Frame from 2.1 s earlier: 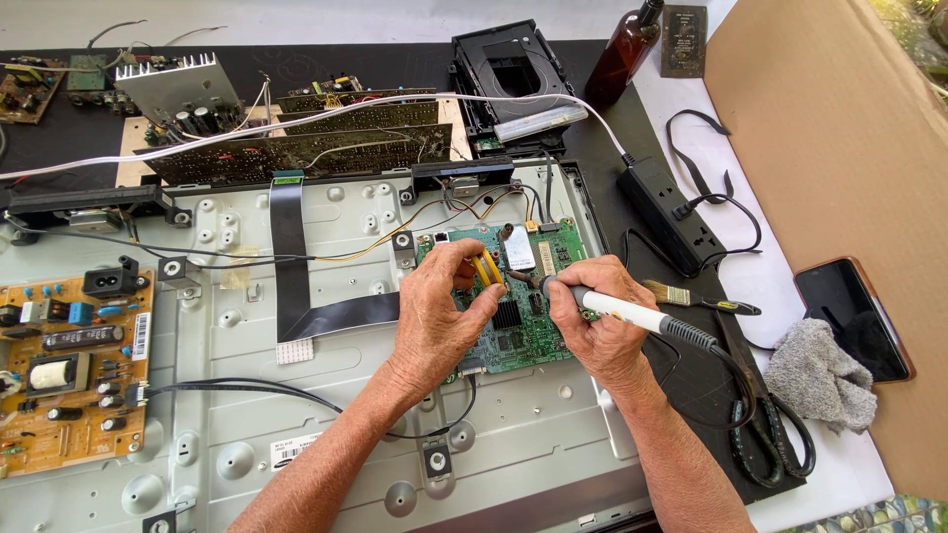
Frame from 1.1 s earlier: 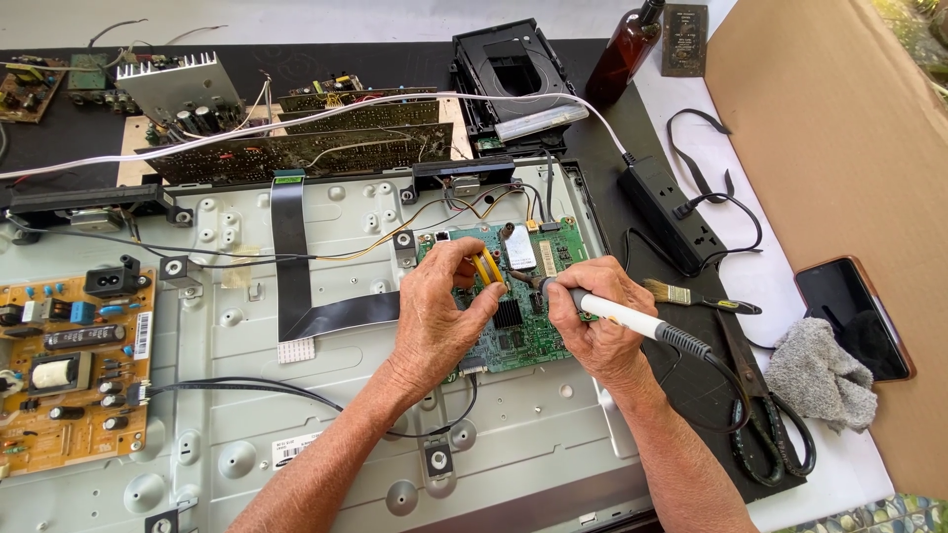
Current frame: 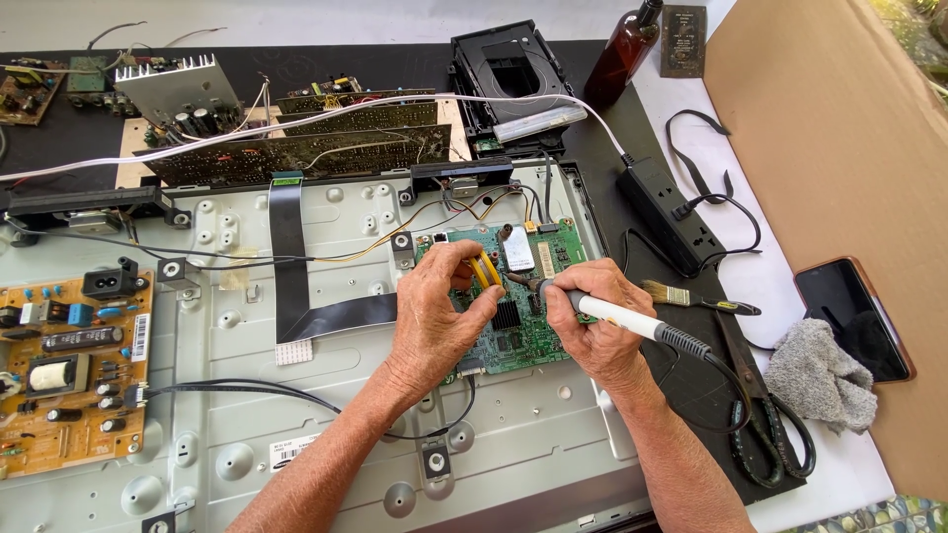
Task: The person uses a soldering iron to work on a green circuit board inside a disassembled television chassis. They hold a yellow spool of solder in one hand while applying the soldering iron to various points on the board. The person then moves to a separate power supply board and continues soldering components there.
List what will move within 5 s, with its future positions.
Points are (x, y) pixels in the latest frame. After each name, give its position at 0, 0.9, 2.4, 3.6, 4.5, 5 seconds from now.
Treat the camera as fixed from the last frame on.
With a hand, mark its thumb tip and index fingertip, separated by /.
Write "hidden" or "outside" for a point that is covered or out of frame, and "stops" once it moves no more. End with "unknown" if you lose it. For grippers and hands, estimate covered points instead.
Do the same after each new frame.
white and gray soldering iron: (603, 309) (605, 307) (596, 314) (615, 297) (608, 300) (611, 289)
right hand: (547, 282)/(557, 286) (546, 281)/(558, 283) (548, 284)/(559, 286) (561, 271)/(571, 272) (553, 271)/(564, 271) (571, 262)/(580, 259)

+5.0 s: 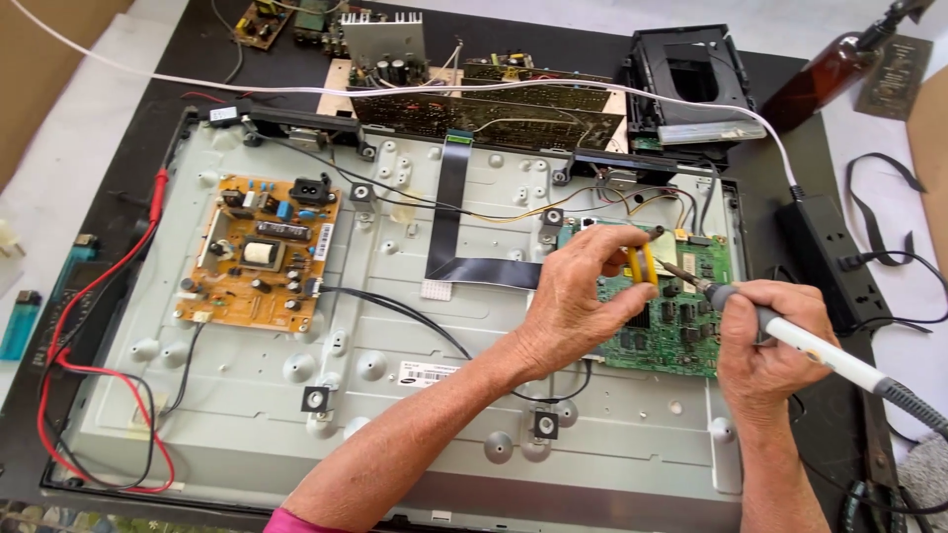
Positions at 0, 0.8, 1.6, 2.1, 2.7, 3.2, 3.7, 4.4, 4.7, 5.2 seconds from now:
white and gray soldering iron: (787, 333) (794, 335) (786, 321) (645, 309) (393, 248) (391, 248) (390, 252) (388, 263) (388, 266) (384, 272)
yellow solder spool: (641, 266) (583, 338) (293, 360) (211, 283) (225, 280) (232, 279) (243, 277) (264, 277) stops
left hand: (653, 289)/(651, 241) (590, 364)/(576, 310) (280, 379)/(226, 304) (219, 294)/(189, 256) (244, 285)/(211, 251) (241, 284)/(210, 250) (252, 285)/(225, 253) (285, 285)/(253, 254) stops
right hand: (746, 293)/(755, 292) (753, 298)/(757, 298) (725, 294)/(758, 285) (522, 298)/(546, 263) (333, 262)/(339, 241) (338, 260)/(343, 243) (339, 261)/(344, 246) (337, 272)/(344, 254) (337, 273)/(342, 258) (337, 278)/(340, 264)

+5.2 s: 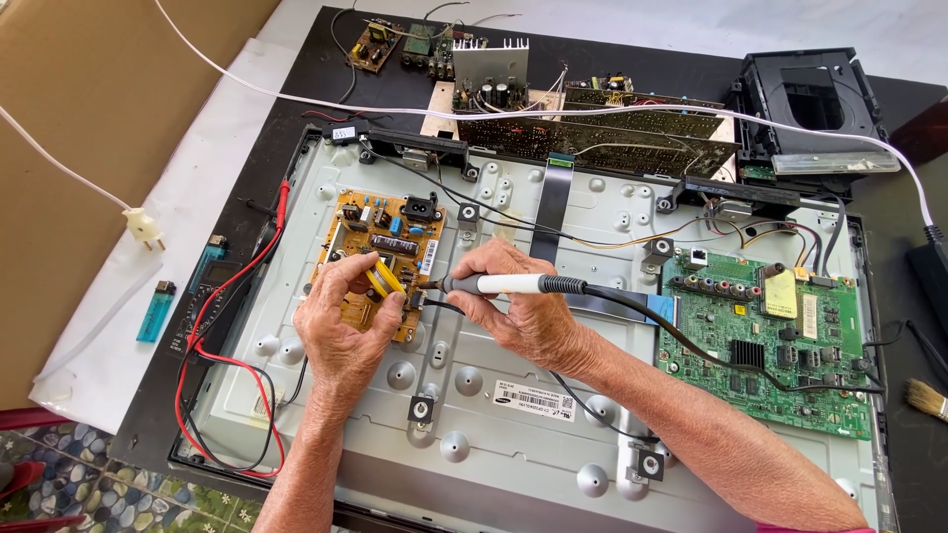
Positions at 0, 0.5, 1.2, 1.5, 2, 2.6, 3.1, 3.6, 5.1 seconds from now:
white and gray soldering iron: (495, 283) (499, 290) (498, 288) (501, 286) (499, 289) (500, 285) (505, 276) (479, 255) (453, 292)
yellow solder spool: (384, 280) (386, 286) (390, 293) (399, 297) (402, 305) (401, 304) (376, 301) (363, 298) (354, 302)
left hand: (400, 288)/(373, 256) (405, 293)/(380, 262) (411, 304)/(382, 272) (418, 311)/(393, 279) (413, 316)/(392, 286) (413, 317)/(390, 286) (387, 312)/(352, 286) (370, 308)/(344, 285) (366, 312)/(334, 286)
right hand: (451, 285)/(456, 272) (452, 289)/(458, 279) (451, 287)/(456, 277) (452, 286)/(460, 276) (450, 291)/(460, 280) (452, 292)/(462, 275) (452, 279)/(465, 266) (425, 272)/(432, 260) (406, 303)/(414, 285)

